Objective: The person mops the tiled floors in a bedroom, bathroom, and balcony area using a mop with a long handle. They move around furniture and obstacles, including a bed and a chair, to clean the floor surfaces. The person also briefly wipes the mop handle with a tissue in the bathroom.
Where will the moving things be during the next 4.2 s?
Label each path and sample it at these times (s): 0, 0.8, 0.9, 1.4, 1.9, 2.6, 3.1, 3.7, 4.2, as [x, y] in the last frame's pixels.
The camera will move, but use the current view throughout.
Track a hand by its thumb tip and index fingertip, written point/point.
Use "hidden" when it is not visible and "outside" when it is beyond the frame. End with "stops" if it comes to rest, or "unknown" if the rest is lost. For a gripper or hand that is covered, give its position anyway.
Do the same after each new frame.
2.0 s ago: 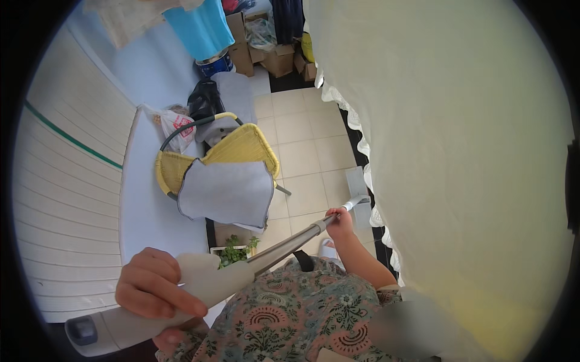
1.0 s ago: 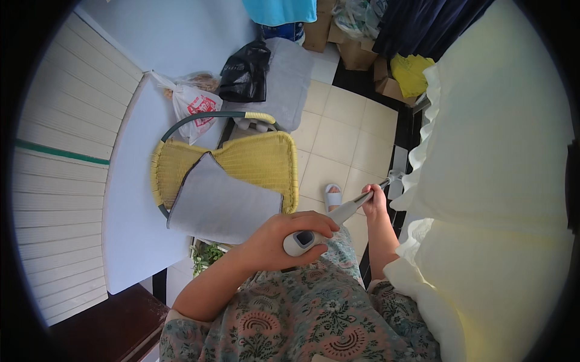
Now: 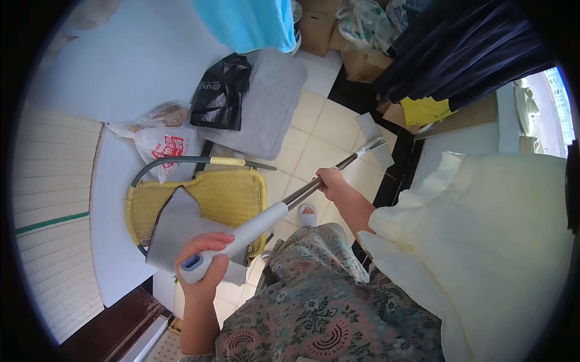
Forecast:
long-handled flat mop: [301, 195] [256, 262] [253, 262] [316, 148] [311, 163] [294, 152] [277, 195] [356, 116] [320, 116]
white tissue: [235, 273] hidden hidden hidden hidden hidden [213, 315] hidden hidden
left hand: [227, 259]/[221, 247] outside/[189, 354] [194, 361]/[185, 351] [295, 222]/[290, 205] [279, 278]/[280, 256] [272, 254]/[261, 234] [190, 353]/[168, 338] [360, 155]/[357, 133] [286, 158]/[263, 136]
right hand: [317, 171]/[323, 171] [266, 226]/[297, 215] [264, 226]/[294, 214] [316, 125]/[327, 114] [312, 141]/[316, 141] [293, 134]/[304, 124] [291, 164]/[294, 165] [355, 105]/[358, 107] [328, 110]/[332, 113]

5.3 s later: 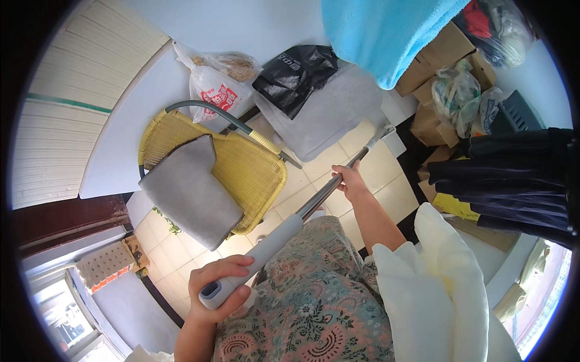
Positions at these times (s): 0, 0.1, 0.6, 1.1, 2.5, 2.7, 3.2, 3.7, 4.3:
long-handled flat mop: [316, 201] [306, 215] [220, 289] [217, 292] [200, 282] [198, 279] [188, 272] [180, 261] [146, 286]
white tissue: hidden [236, 315] [159, 357] hidden hidden hidden hidden hidden hidden
left hand: [250, 289]/[246, 272] [234, 306]/[231, 290] [152, 357]/[148, 349] [155, 351]/[153, 347] [121, 316]/[117, 311] [122, 311]/[119, 306] [123, 305]/[119, 300] [115, 295]/[111, 290] [86, 313]/[90, 307]
right hand: [335, 169]/[358, 164] [326, 179]/[353, 174] [247, 252]/[261, 243] [259, 240]/[269, 235] [256, 230]/[260, 229] [254, 228]/[259, 228] [246, 231]/[250, 230] [239, 225]/[243, 225] [196, 258]/[203, 256]

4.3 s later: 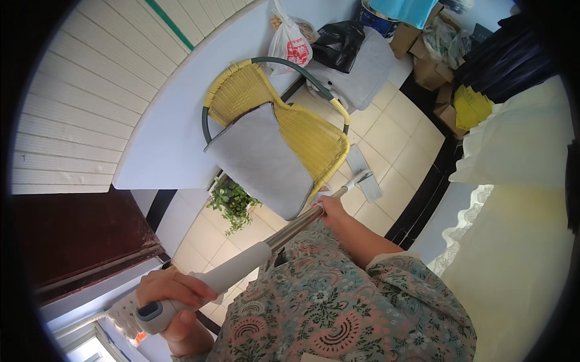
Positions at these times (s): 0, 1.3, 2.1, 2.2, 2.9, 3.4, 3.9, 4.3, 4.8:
long-handled flat mop: [292, 230] [418, 58] [342, 22] [340, 22] [380, 26] [429, 78] [437, 102] [408, 155] [301, 285]
white tissue: hidden [484, 2] outside outside outside [448, 19] [469, 95] hidden hidden
right hand: [319, 198]/[324, 197] [374, 98]/[373, 90] [314, 67]/[317, 66] [313, 67]/[315, 68] [346, 76]/[352, 76] [396, 117]/[401, 120] [418, 117]/[421, 113] [399, 154]/[401, 147] [310, 257]/[317, 253]

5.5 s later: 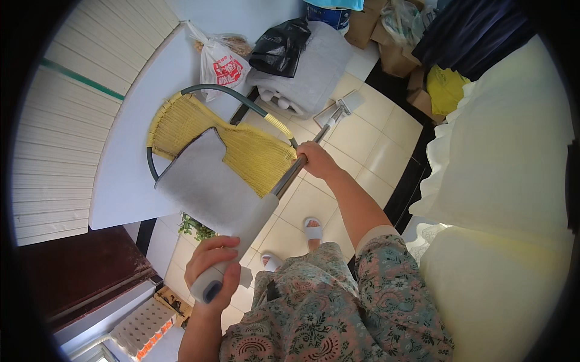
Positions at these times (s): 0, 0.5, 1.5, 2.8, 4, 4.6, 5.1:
long-handled flat mop: [287, 179] [375, 160] [291, 284] [306, 287] [311, 282] [289, 312] [271, 340]
white tissue: [245, 276] [240, 293] [230, 323] hidden hidden [240, 338] [225, 360]
left hand: [237, 265]/[233, 253] [387, 198]/[394, 182] [242, 356]/[239, 350] [251, 325]/[256, 324] [275, 318]/[283, 310] [250, 340]/[257, 338] outside
right hand: [302, 159]/[303, 157] [363, 137]/[368, 137] [319, 239]/[322, 238] [328, 273]/[336, 276] [326, 278]/[332, 278] [303, 299]/[311, 300] [286, 325]/[293, 327]

